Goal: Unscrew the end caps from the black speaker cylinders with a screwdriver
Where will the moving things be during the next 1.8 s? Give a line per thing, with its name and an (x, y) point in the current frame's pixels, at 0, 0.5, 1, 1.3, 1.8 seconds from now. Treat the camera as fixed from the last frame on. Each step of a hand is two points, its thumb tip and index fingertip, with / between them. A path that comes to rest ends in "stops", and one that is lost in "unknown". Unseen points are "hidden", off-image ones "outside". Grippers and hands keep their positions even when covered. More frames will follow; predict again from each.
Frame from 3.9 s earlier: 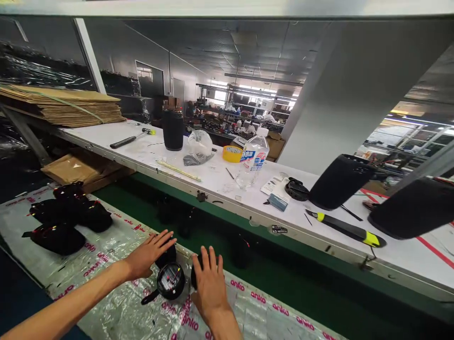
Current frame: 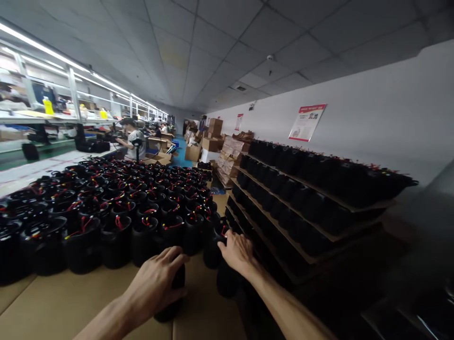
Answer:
black speaker cylinder with wires: (169, 291) (199, 257) (199, 252) (194, 251) (193, 249)
left hand: (176, 286)/(189, 262) (208, 247)/(207, 235) (206, 252)/(187, 230) (199, 252)/(181, 237) (198, 252)/(180, 237)

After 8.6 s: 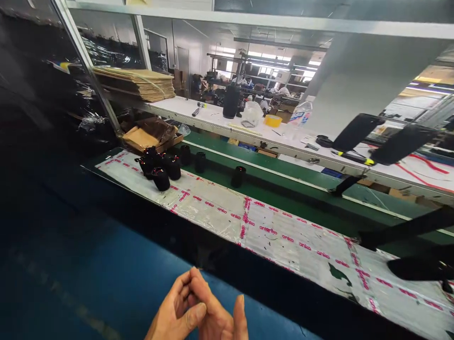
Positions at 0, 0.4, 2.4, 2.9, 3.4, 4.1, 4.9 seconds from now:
black speaker cylinder with strap: (238, 176) (238, 176) (236, 176) (271, 204) (275, 208) stops
black speaker cylinder with wires: (200, 161) (200, 161) hidden hidden hidden (237, 162) (237, 162)
left hand: (199, 299)/(198, 271) (178, 213)/(181, 206) unknown
right hand: (241, 289)/(193, 279) (200, 208)/(173, 208) (229, 168)/(234, 160) (269, 182)/(275, 183) (275, 161)/(267, 162) (266, 150)/(247, 144) (254, 145)/(235, 143)

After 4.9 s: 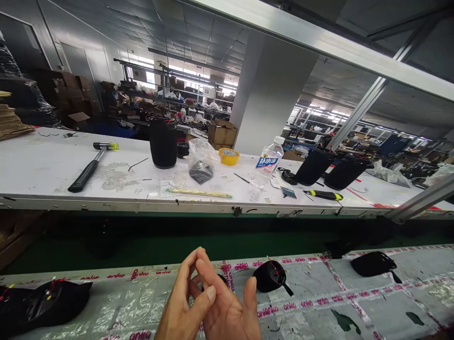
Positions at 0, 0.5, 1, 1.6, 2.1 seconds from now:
left hand: (210, 278)/(199, 252) (206, 280)/(197, 254) (206, 281)/(197, 255) (209, 280)/(198, 257) (204, 282)/(188, 248)
right hand: (253, 274)/(205, 266) (248, 278)/(200, 268) (244, 278)/(197, 270) (244, 274)/(198, 269) (246, 269)/(194, 263)

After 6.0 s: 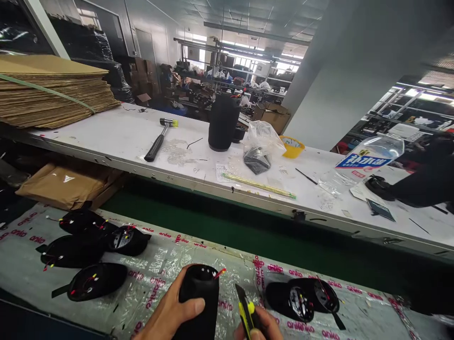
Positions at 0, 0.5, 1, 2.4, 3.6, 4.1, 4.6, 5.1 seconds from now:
black speaker cylinder with wires: (198, 304) (199, 318) (202, 319) (206, 339) (203, 333) stops
left hand: (201, 300)/(206, 272) (200, 299)/(208, 286) (205, 297)/(206, 270) (223, 333)/(219, 282) (221, 317)/(215, 274) (221, 316)/(217, 275) (221, 323)/(212, 275) (220, 322)/(210, 276)

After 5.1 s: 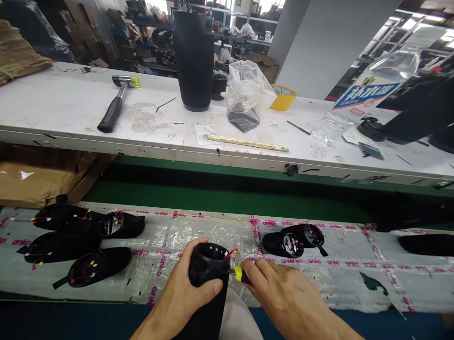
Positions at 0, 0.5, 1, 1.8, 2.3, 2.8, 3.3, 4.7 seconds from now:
black speaker cylinder with wires: (204, 292) (204, 294) (205, 293) (199, 282) (196, 275) (190, 285) (192, 293) (193, 295)
black and yellow utility knife: (242, 275) (239, 275) (241, 273) (251, 253) (225, 270) (232, 276) (229, 272) (236, 274)
left hand: (219, 278)/(206, 242) (219, 282)/(206, 243) (218, 278)/(207, 241) (190, 257)/(201, 235) (180, 243)/(184, 233) (184, 258)/(196, 262) (197, 274)/(205, 246) (203, 280)/(208, 250)
right hand: (251, 280)/(244, 269) (265, 284)/(245, 276) (258, 283)/(245, 268) (240, 256)/(240, 254) (210, 283)/(222, 257) (231, 286)/(225, 270) (233, 278)/(230, 271) (238, 278)/(236, 270)

